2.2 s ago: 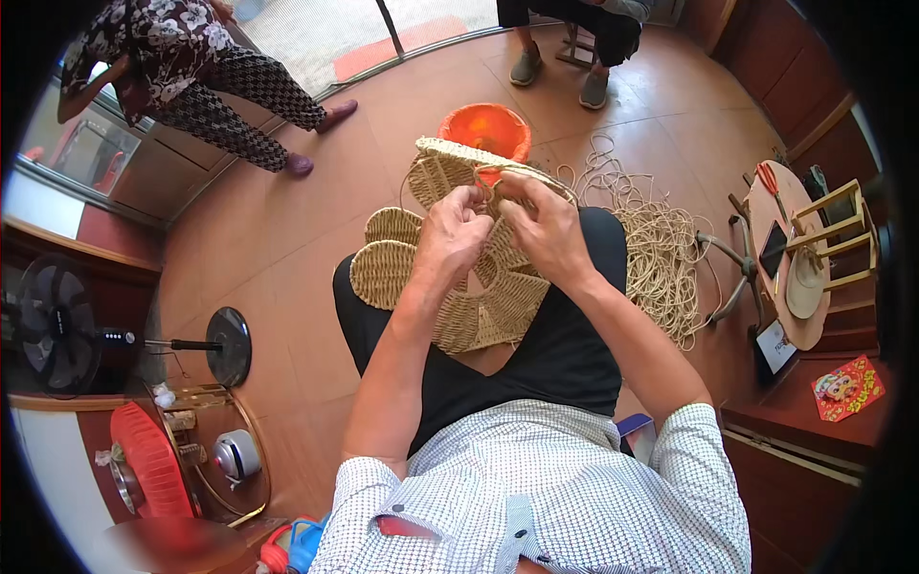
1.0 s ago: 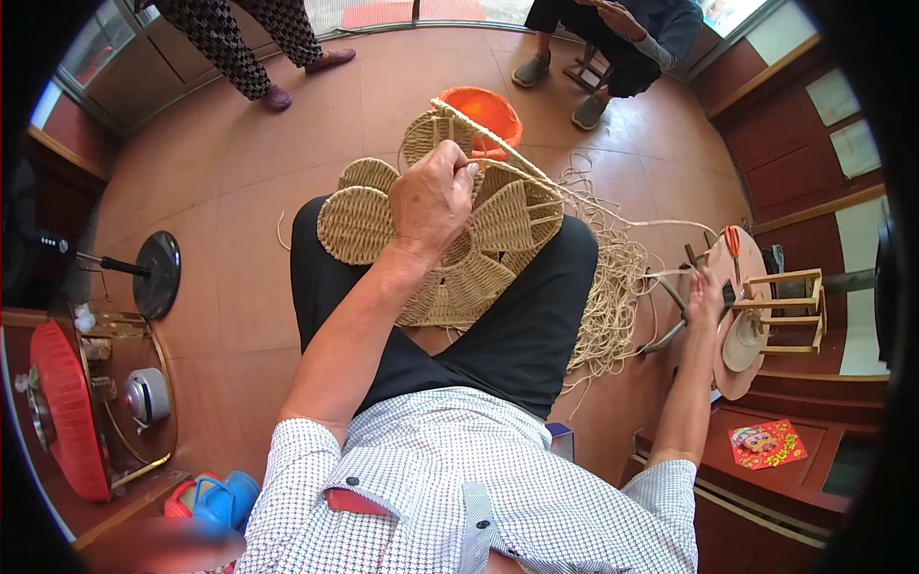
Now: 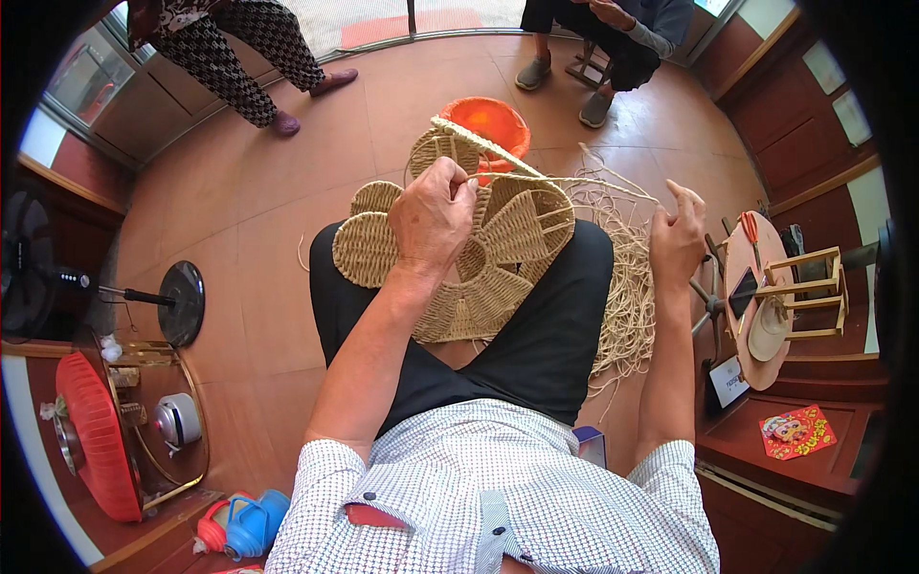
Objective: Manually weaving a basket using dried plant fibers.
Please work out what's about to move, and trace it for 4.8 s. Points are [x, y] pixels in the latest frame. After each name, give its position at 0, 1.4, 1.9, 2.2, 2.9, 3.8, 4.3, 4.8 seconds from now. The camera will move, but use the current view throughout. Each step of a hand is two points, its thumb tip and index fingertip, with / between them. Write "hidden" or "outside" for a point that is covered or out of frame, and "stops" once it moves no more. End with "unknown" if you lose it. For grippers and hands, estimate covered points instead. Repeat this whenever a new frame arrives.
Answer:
long tan fiber weaving strand: [582, 181] [488, 161] [482, 167] [438, 173] [416, 144] [356, 218] [268, 281] [263, 327]
left hand: [473, 179]/[459, 184] [462, 185]/[459, 118] [458, 193]/[460, 145] [396, 197]/[394, 171] [428, 141]/[423, 132] [330, 215]/[339, 197] [148, 340]/[157, 342] [199, 334]/[200, 336]
right hand: [663, 205]/[659, 189] [466, 206]/[465, 188] [467, 212]/[469, 192] [457, 222]/[454, 190] [431, 227]/[430, 197] [414, 216]/[413, 214] [421, 216]/[424, 212] [419, 198]/[425, 194]

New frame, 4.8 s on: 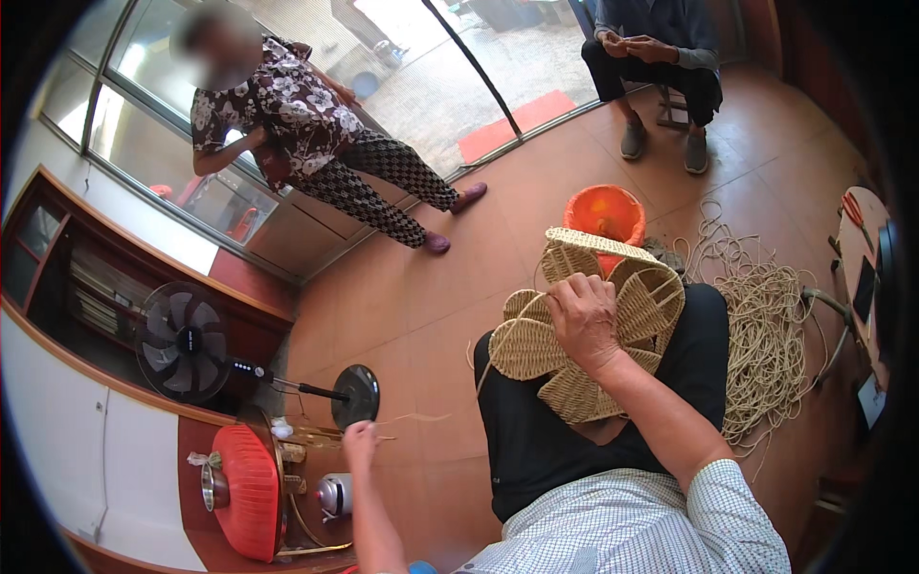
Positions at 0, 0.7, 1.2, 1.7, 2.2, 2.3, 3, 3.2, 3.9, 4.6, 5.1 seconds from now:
long tan fiber weaving strand: [431, 416] [514, 275] [526, 295] [446, 358] [415, 391] [446, 381] [494, 314] [496, 314] [552, 291] [577, 293] [643, 226]
left hand: [370, 422]/[371, 424] [536, 292]/[521, 270] [527, 310]/[526, 291] [385, 373]/[392, 357] [296, 427]/[297, 428] [355, 400]/[354, 393] [558, 288]/[554, 294] [565, 290]/[563, 290] [584, 306]/[588, 285] [578, 311]/[577, 295] [587, 287]/[588, 281]
right hand: [551, 299]/[555, 295] [552, 314]/[553, 306] [550, 318]/[554, 313] [542, 319]/[548, 316] [552, 297]/[563, 293] [556, 292]/[566, 286] [570, 278]/[569, 272] [582, 275]/[572, 266] [582, 284]/[566, 263] [586, 299]/[595, 283] [682, 200]/[689, 194]

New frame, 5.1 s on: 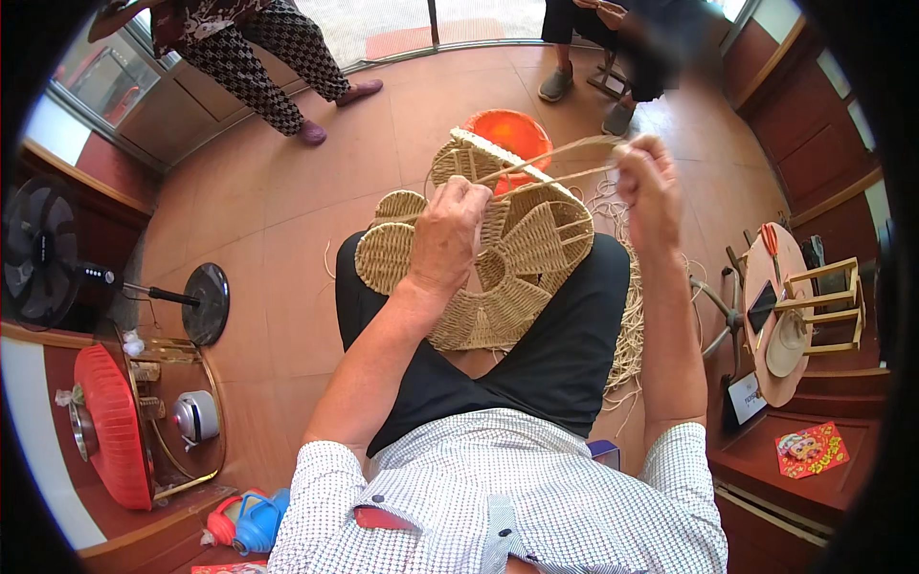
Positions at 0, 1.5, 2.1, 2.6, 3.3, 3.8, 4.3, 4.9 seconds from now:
flower-shaped woven basket: [481, 251] [462, 249] [482, 252] [475, 247] stops
long tan fiber weaving strand: [567, 158] [416, 141] [606, 209] [653, 232] [636, 253] [538, 199] [503, 203] [540, 180]
left hand: [483, 203]/[485, 198] [499, 205]/[490, 197] [523, 213]/[518, 207] [504, 197]/[499, 195] [497, 189]/[487, 192] [496, 188]/[487, 188] [512, 222]/[512, 196] [513, 204]/[505, 187]
right hand: [621, 148]/[630, 146] [529, 171]/[537, 177] [660, 221]/[674, 214] [780, 274]/[780, 280] [742, 301]/[741, 299] [552, 246]/[546, 228] [510, 199]/[514, 187] [569, 175]/[575, 170]

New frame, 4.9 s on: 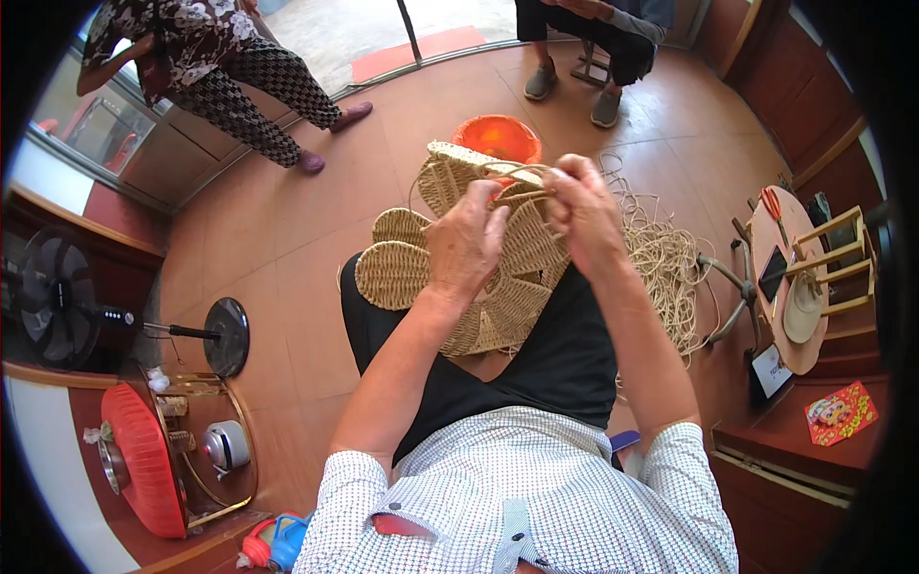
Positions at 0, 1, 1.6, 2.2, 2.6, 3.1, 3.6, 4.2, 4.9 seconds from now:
long tan fiber weaving strand: [524, 179] [524, 187] [489, 174] [485, 176] [484, 181] [439, 194] [430, 218] [410, 216] [309, 286]
left hand: [502, 206]/[493, 191] [477, 192]/[464, 198] [463, 182]/[456, 182] [467, 188]/[460, 179] [470, 202]/[466, 180] [401, 208]/[398, 198] [434, 194]/[419, 161] [388, 232]/[390, 195] [208, 350]/[206, 343]
right hand: [551, 170]/[557, 165] [562, 246]/[554, 224] [482, 222]/[475, 195] [474, 228]/[474, 207] [478, 233]/[477, 210] [459, 242]/[445, 212] [444, 250]/[437, 215] [428, 244]/[419, 229] [420, 234]/[425, 227]

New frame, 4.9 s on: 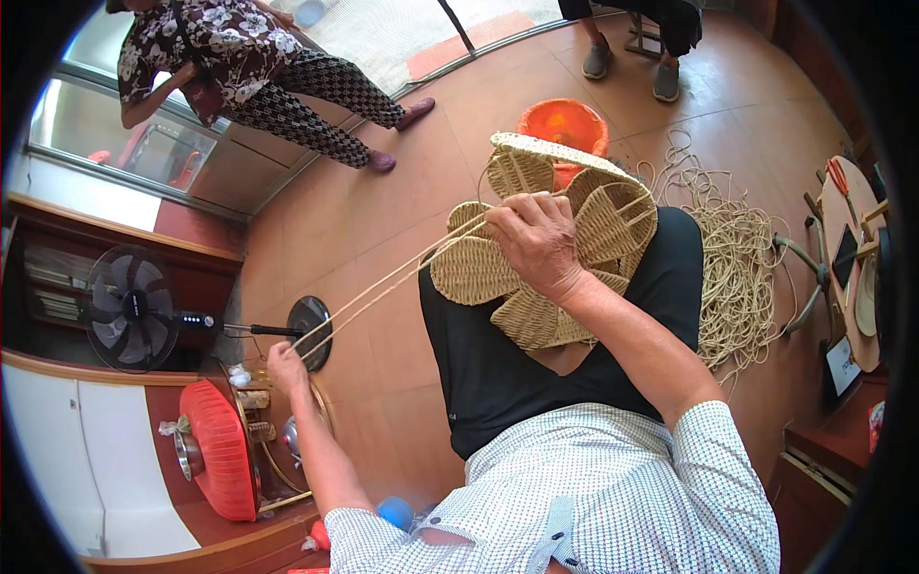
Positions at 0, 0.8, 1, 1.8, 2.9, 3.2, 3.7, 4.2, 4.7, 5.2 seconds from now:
long tan fiber weaving strand: [385, 284] [459, 193] [458, 175] [384, 288] [487, 184] [486, 184] [511, 196] [538, 191] [605, 95] [443, 135]
left hand: [286, 349]/[284, 342] [473, 216]/[468, 198] [487, 196]/[469, 169] [288, 330]/[293, 322] [509, 197]/[500, 207] [517, 200]/[513, 201] [530, 217]/[535, 198] [536, 215]/[529, 204] [546, 190]/[540, 191] [560, 195]/[556, 190]
right hand: [491, 228]/[496, 220] [494, 219]/[499, 213] [496, 225]/[498, 213] [485, 234]/[492, 226] [514, 176]/[517, 169] [529, 178]/[524, 169] [531, 194]/[532, 183] [548, 194]/[554, 205] [681, 62]/[657, 70] [592, 182]/[584, 173]

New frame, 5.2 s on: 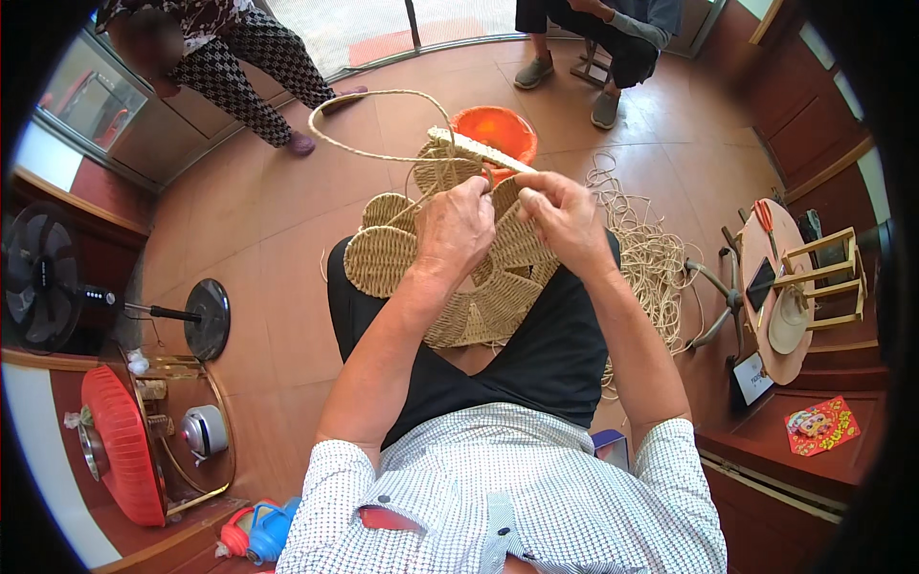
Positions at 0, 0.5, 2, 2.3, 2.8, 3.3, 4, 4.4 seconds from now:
long tan fiber weaving strand: [381, 122] [398, 133] [641, 204] [531, 168] [491, 174] [505, 162] [625, 191] [490, 163]
left hand: [487, 198]/[482, 193] [485, 202]/[482, 195] [493, 186]/[489, 182] [482, 181]/[475, 180] [489, 206]/[490, 192] [497, 199]/[486, 185] [478, 180]/[466, 185] [471, 183]/[458, 188]
right hand: [522, 189]/[514, 180] [500, 177]/[496, 181] [765, 244]/[757, 247] [661, 233]/[651, 229] [516, 198]/[522, 171] [520, 176]/[528, 164] [736, 203]/[734, 194] [505, 205]/[496, 183]

